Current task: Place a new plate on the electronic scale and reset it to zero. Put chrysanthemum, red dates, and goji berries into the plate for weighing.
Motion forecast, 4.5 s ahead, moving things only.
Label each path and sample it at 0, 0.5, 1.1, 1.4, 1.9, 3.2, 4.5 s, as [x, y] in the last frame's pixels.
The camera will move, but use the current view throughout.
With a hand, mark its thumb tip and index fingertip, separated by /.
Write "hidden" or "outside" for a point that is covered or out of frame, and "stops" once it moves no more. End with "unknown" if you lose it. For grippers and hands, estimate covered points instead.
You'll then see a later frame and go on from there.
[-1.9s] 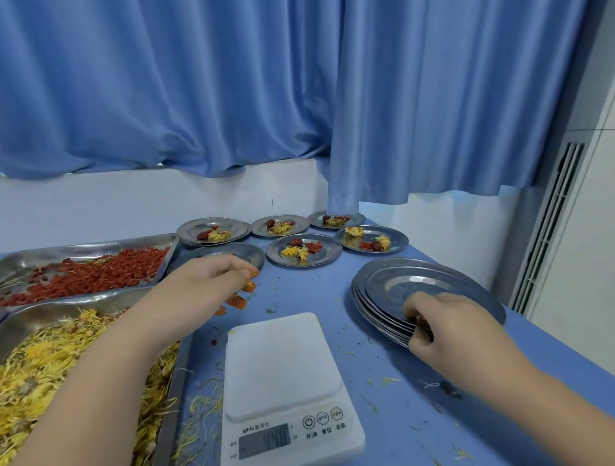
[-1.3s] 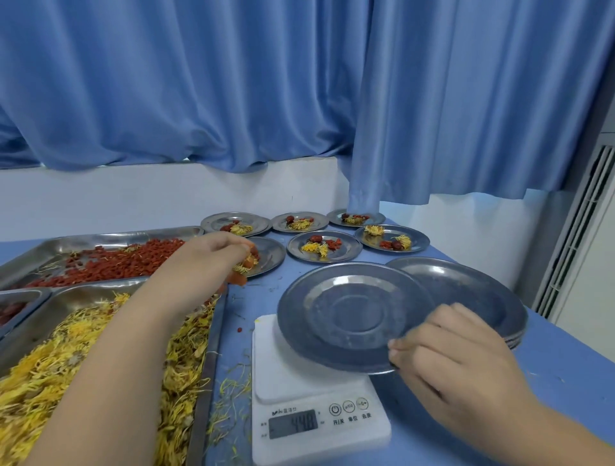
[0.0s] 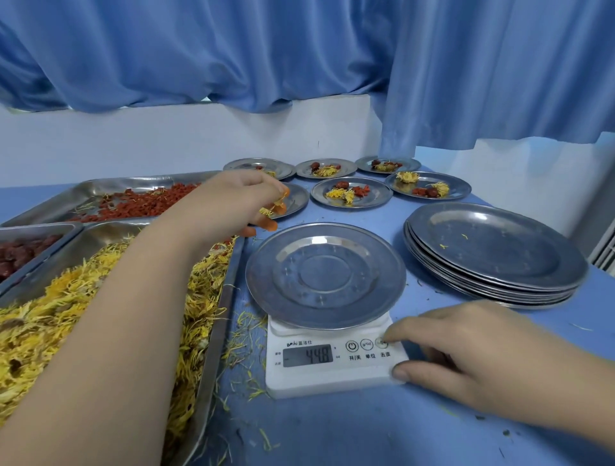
left hand: [285, 185]/[295, 194] [299, 192]/[308, 201] [292, 171]/[305, 178] [186, 184]/[203, 198] [36, 223]/[47, 243] [103, 236]/[92, 246] [124, 297]/[147, 267]
right hand: [407, 380]/[378, 334] [398, 425]/[385, 350] [381, 355]/[388, 334] [383, 355]/[432, 362] [307, 352]/[362, 375] [323, 366]/[388, 372] [324, 356]/[394, 365]

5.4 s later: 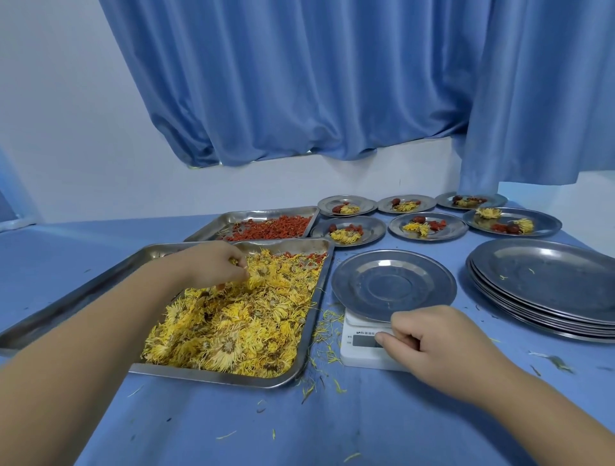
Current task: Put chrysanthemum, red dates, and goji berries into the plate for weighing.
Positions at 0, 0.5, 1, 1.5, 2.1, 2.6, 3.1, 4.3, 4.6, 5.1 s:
pinch of yellow chrysanthemums: [252, 272] [253, 261] [369, 254] [377, 283] stops
red date: hidden hidden hidden hidden hidden hidden hidden [206, 251] [278, 237] [362, 255]
left hand: [251, 272]/[243, 278] [249, 254]/[241, 267] [363, 251]/[361, 258] [387, 261]/[380, 268] [304, 236]/[311, 244] [188, 234]/[190, 246] [168, 279]/[188, 260] [202, 253]/[208, 252] [291, 244]/[303, 238] [366, 259]/[384, 253]
right hand: [377, 336]/[424, 346] [378, 336]/[425, 347] [418, 295]/[464, 315] [422, 293]/[468, 312] [371, 297]/[377, 307] [313, 301]/[311, 295] [311, 301]/[312, 302] [341, 279]/[334, 288] [401, 250]/[389, 257] [427, 246]/[415, 247]

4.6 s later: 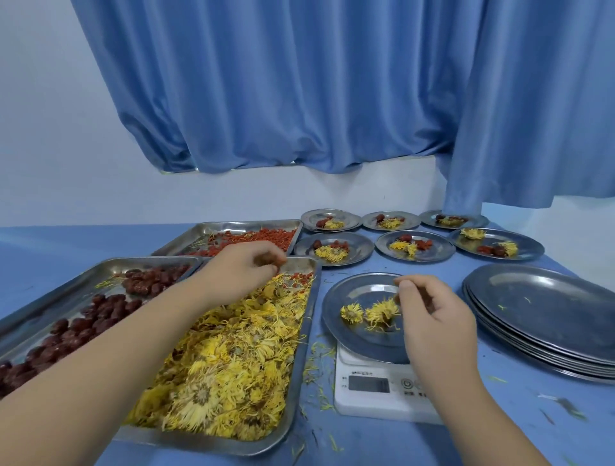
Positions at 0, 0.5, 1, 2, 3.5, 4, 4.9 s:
red date: [263, 259] [355, 280] [383, 297] stops
pinch of goji berries: hidden hidden hidden hidden [257, 242] [281, 227] [373, 273]
left hand: [277, 267]/[291, 261] [361, 286]/[379, 279] [290, 253]/[301, 252] [269, 243]/[270, 243] [249, 244]/[255, 242] [282, 229]/[287, 223] [370, 270]/[383, 265]
right hand: [405, 281]/[392, 290] [432, 277]/[419, 277] [386, 248]/[375, 249] [373, 232]/[370, 240] [374, 227]/[372, 239] [386, 213]/[383, 226] [404, 190]/[398, 200]

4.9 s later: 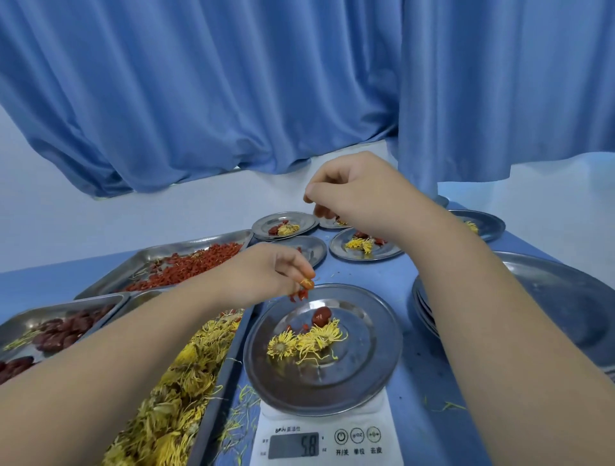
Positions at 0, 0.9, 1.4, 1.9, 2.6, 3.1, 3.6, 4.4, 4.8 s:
pinch of goji berries: [301, 291] [300, 300] [302, 322] stops
left hand: [300, 287]/[314, 279] [298, 289]/[311, 273] [305, 287]/[311, 270] [307, 283]/[310, 259] [297, 275]/[303, 263] [305, 288]/[310, 262] [302, 283]/[311, 261] [222, 307]/[248, 294] [213, 308]/[239, 292]
right hand: [311, 188]/[307, 201] [311, 230]/[318, 243] [314, 240]/[323, 253] [315, 248]/[325, 257] [315, 253]/[326, 258] [313, 258]/[322, 264] [315, 259]/[324, 265] [297, 262]/[311, 267] [370, 333]/[378, 343]

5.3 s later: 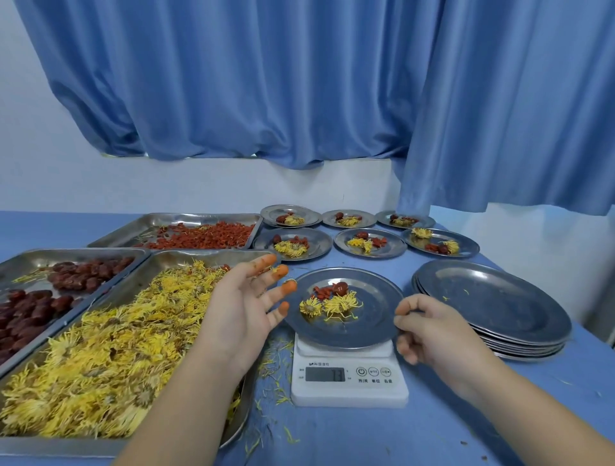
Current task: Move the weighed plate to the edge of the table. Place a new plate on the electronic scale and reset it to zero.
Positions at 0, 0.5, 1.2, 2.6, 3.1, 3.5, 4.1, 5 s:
round steel plate: [343, 306] [325, 231] [286, 229] [285, 240] stops
round steel plate: [492, 301] [492, 301] [492, 301] [492, 301] [492, 301] [489, 300] [490, 294] [352, 305]
pinch of yellow chrysanthemums: [330, 306] [314, 233] [278, 231] [279, 240] stops
red date: [340, 288] [325, 222] [289, 223] [293, 236] stops
pinch of goji berries: [323, 292] [310, 225] [279, 224] [283, 234] stops
left hand: [263, 262]/[277, 255] [234, 259]/[250, 249] [218, 259]/[244, 242] [258, 257]/[286, 251] [282, 271]/[302, 269] [282, 275]/[303, 274] [285, 275]/[305, 273] [252, 266]/[265, 259]
right hand: [397, 321]/[397, 318] [367, 240]/[368, 232] [310, 239]/[308, 233] [383, 250]/[376, 249] [433, 300]/[432, 295] [448, 312]/[460, 317] [467, 298]/[454, 297] [390, 339]/[391, 349]

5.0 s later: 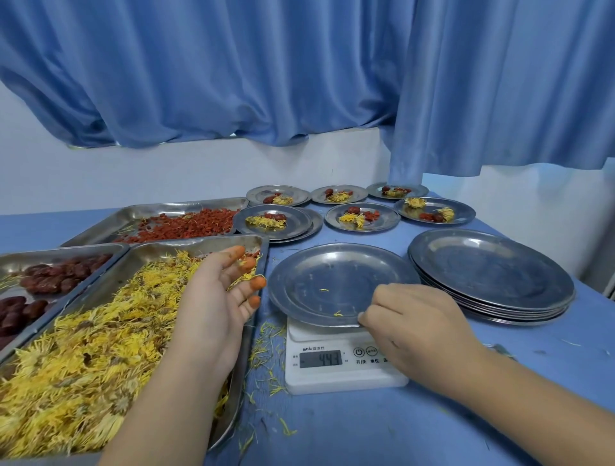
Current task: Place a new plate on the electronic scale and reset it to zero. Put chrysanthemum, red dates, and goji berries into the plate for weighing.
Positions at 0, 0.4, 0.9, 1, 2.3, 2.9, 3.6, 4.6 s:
pinch of yellow chrysanthemums: hidden hidden hidden hidden hidden hidden [224, 308] [194, 236]
left hand: [231, 252]/[244, 242] [233, 252]/[248, 243] [237, 253]/[253, 246] [238, 253]/[254, 247] [272, 254]/[283, 251] [192, 227]/[208, 234] [210, 310]/[233, 296] [190, 234]/[196, 229]
right hand: [388, 316]/[389, 327] [385, 319]/[370, 324] [390, 357]/[391, 351] [398, 366]/[385, 340] [340, 310]/[379, 328] [330, 366]/[381, 372] [330, 368]/[372, 373] [332, 366]/[382, 372]

